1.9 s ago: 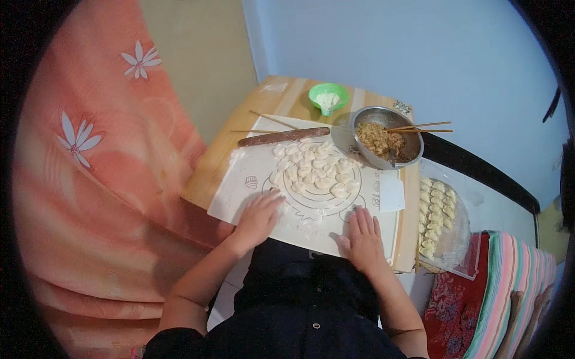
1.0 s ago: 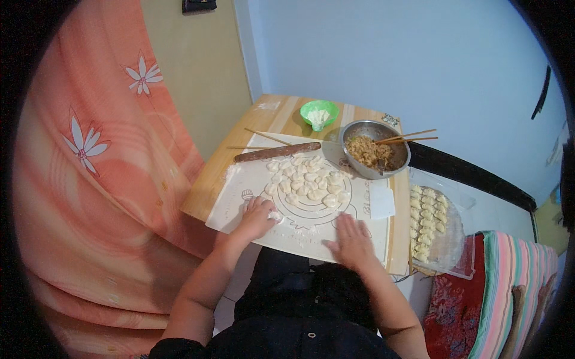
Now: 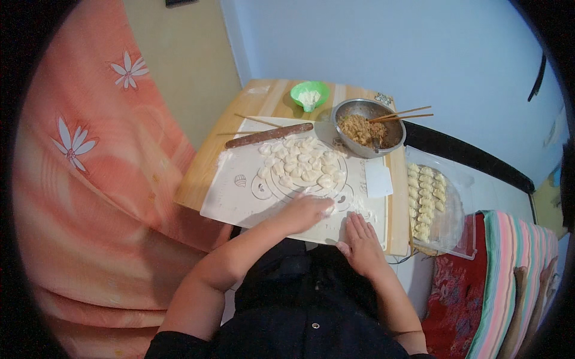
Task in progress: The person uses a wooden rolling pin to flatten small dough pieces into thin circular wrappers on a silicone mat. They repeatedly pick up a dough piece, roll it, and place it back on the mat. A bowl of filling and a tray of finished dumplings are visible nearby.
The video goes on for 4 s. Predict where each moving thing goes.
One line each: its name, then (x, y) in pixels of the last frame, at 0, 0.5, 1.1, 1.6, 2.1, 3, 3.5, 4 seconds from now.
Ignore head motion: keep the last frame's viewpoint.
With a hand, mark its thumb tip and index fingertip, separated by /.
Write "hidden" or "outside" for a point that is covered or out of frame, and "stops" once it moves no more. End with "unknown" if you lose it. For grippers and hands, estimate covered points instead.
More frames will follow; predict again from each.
wooden rolling pin: (270, 135) (270, 135) (270, 135) (270, 135) (271, 135) (272, 173) (308, 208) (307, 223)
small dough piece: (330, 209) (324, 198) (314, 198) (305, 197) hidden hidden (318, 218) (317, 211)
left hand: (324, 218)/(330, 203) (318, 207)/(325, 197) (298, 238)/(305, 215) (273, 215)/(271, 193) (247, 151)/(245, 135) (240, 202)/(238, 185) (285, 220)/(290, 202) (286, 239)/(281, 208)
right hand: (339, 243)/(349, 218) (333, 228)/(343, 204) (313, 228)/(315, 202) (302, 228)/(308, 199) (308, 236)/(307, 209) (302, 237)/(309, 207) (340, 202)/(349, 177) (337, 230)/(351, 200)

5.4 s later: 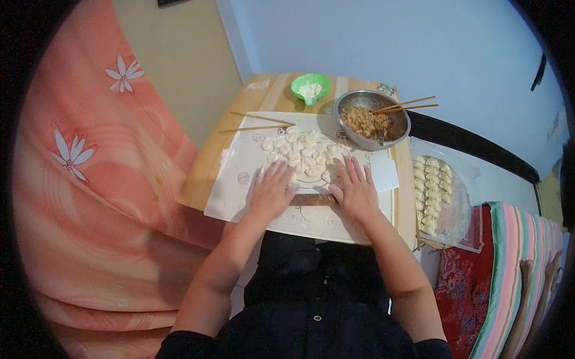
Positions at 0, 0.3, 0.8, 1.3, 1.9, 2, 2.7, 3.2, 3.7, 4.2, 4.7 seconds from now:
wooden rolling pin: (310, 199) (312, 223) (317, 217) (312, 217) (335, 226) (346, 224) (370, 200) (379, 194) (373, 197) (363, 195) (358, 199)
small dough piece: (317, 214) (317, 211) (319, 204) (313, 206) (310, 205) (311, 205) (246, 184) (242, 180) (237, 176) stops
small dough piece: hidden hidden hidden hidden hidden hidden hidden (273, 169) (313, 203) (304, 204) (312, 204)
left hand: (295, 192)/(291, 172) (294, 228)/(292, 201) (309, 210)/(313, 201) (296, 211)/(296, 194) (311, 209)/(313, 203) (307, 210)/(310, 203) (251, 183)/(250, 180) (274, 176)/(272, 170) (317, 225)/(317, 203) (266, 202)/(257, 182) (309, 216)/(314, 195)
right hand: (331, 193)/(342, 169) (336, 234)/(349, 203) (345, 226)/(344, 209) (335, 222)/(339, 205) (379, 228)/(377, 216) (384, 228)/(383, 215) (396, 226)/(402, 210) (400, 227)/(408, 212) (393, 230)/(403, 215) (386, 228)/(395, 214) (383, 231)/(392, 217)

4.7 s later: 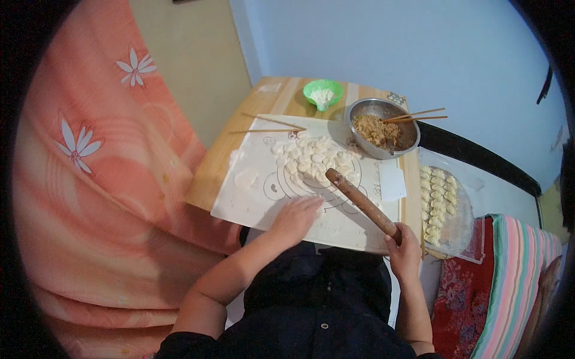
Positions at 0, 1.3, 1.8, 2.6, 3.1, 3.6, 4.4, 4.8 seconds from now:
wooden rolling pin: (366, 206) (350, 207) (318, 210) (323, 206) (327, 231) (314, 209) (323, 204) (367, 187)
small dough piece: (320, 209) (328, 222) (328, 222) (329, 221) (331, 218) (320, 219) (325, 221) (325, 221)
left hand: (317, 221)/(323, 201) (314, 220)/(314, 193) (301, 223)/(294, 193) (301, 214)/(293, 189) (324, 223)/(326, 213) (297, 202)/(289, 177) (264, 175)/(264, 170) (300, 206)/(314, 195)
right hand: (389, 239)/(398, 226) (373, 233)/(379, 222) (345, 217)/(356, 191) (348, 207)/(358, 185) (357, 237)/(355, 223) (334, 209)/(347, 185) (357, 219)/(361, 206) (389, 218)/(399, 208)

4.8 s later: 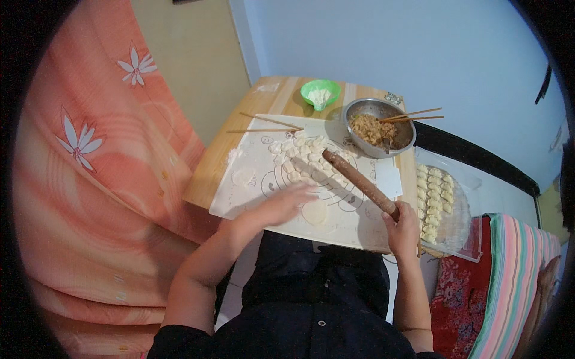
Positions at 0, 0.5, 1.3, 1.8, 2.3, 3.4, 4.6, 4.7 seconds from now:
wooden rolling pin: (363, 185) (332, 207) (330, 213) (329, 219) (317, 227) (354, 203) (318, 225) (321, 227)
small dough piece: (315, 212) (315, 212) (338, 224) (338, 218) (298, 203) (246, 172) stops
left hand: (296, 204)/(310, 193) (319, 220)/(320, 201) (317, 218)/(313, 192) (336, 228)/(347, 210) (296, 192)/(300, 191) (315, 225)/(315, 201) (307, 205)/(312, 194) (307, 206)/(312, 195)
right hand: (385, 215)/(394, 206) (356, 226)/(364, 214) (355, 219)/(363, 197) (362, 226)/(362, 213) (356, 232)/(356, 216) (375, 234)/(384, 223) (349, 235)/(344, 220) (350, 237)/(345, 222)

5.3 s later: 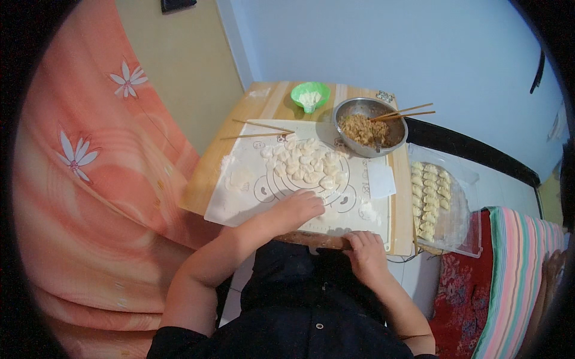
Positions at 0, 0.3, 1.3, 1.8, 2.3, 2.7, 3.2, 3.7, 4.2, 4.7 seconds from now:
wooden rolling pin: (318, 241) (317, 221) (314, 213) (319, 229) (309, 223) (316, 230) (345, 230) (366, 211) (356, 206) (334, 214)
small dough piece: (320, 215) (320, 217) (321, 222) (326, 214) (318, 212) (326, 208) (273, 190) (240, 176) stops
left hand: (316, 216)/(318, 210) (303, 218)/(307, 200) (301, 215)/(289, 190) (319, 219)/(321, 210) (302, 232)/(300, 211) (329, 216)/(326, 202) (271, 184)/(270, 181) (292, 194)/(289, 179) (312, 229)/(322, 209) (309, 215)/(310, 195)
right hand: (349, 252)/(347, 235) (344, 235)/(345, 216) (340, 213)/(351, 186) (348, 241)/(350, 224) (337, 248)/(346, 218) (354, 236)/(352, 222) (383, 245)/(385, 231) (392, 241)/(400, 227) (381, 240)/(389, 227) (360, 233)/(367, 218)

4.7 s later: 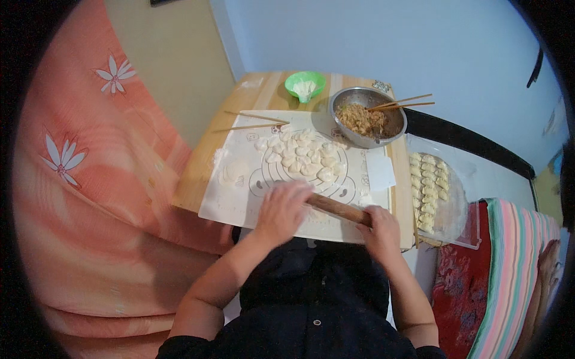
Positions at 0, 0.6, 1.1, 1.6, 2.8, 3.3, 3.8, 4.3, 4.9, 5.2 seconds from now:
wooden rolling pin: (332, 207) (309, 217) (311, 219) (317, 225) (340, 242) (306, 202) (310, 202) (316, 229) (301, 212) (304, 218)
small dough piece: (319, 215) (322, 211) (324, 217) (329, 224) (324, 212) (318, 214) (320, 214) (322, 209) (309, 221) (312, 206)
left hand: (307, 209)/(308, 188) (294, 220)/(284, 193) (298, 234)/(295, 204) (330, 225)/(332, 214) (304, 211)/(321, 205) (290, 200)/(285, 179) (297, 205)/(289, 179) (321, 211)/(321, 203) (292, 202)/(287, 181) (294, 211)/(298, 196)
right hand: (360, 226)/(366, 211) (339, 225)/(346, 195) (345, 233)/(348, 211) (351, 233)/(352, 219) (380, 258)/(384, 241) (329, 202)/(333, 177) (333, 203)/(343, 174) (347, 236)/(343, 222) (326, 219)/(332, 189) (331, 222)/(332, 199)

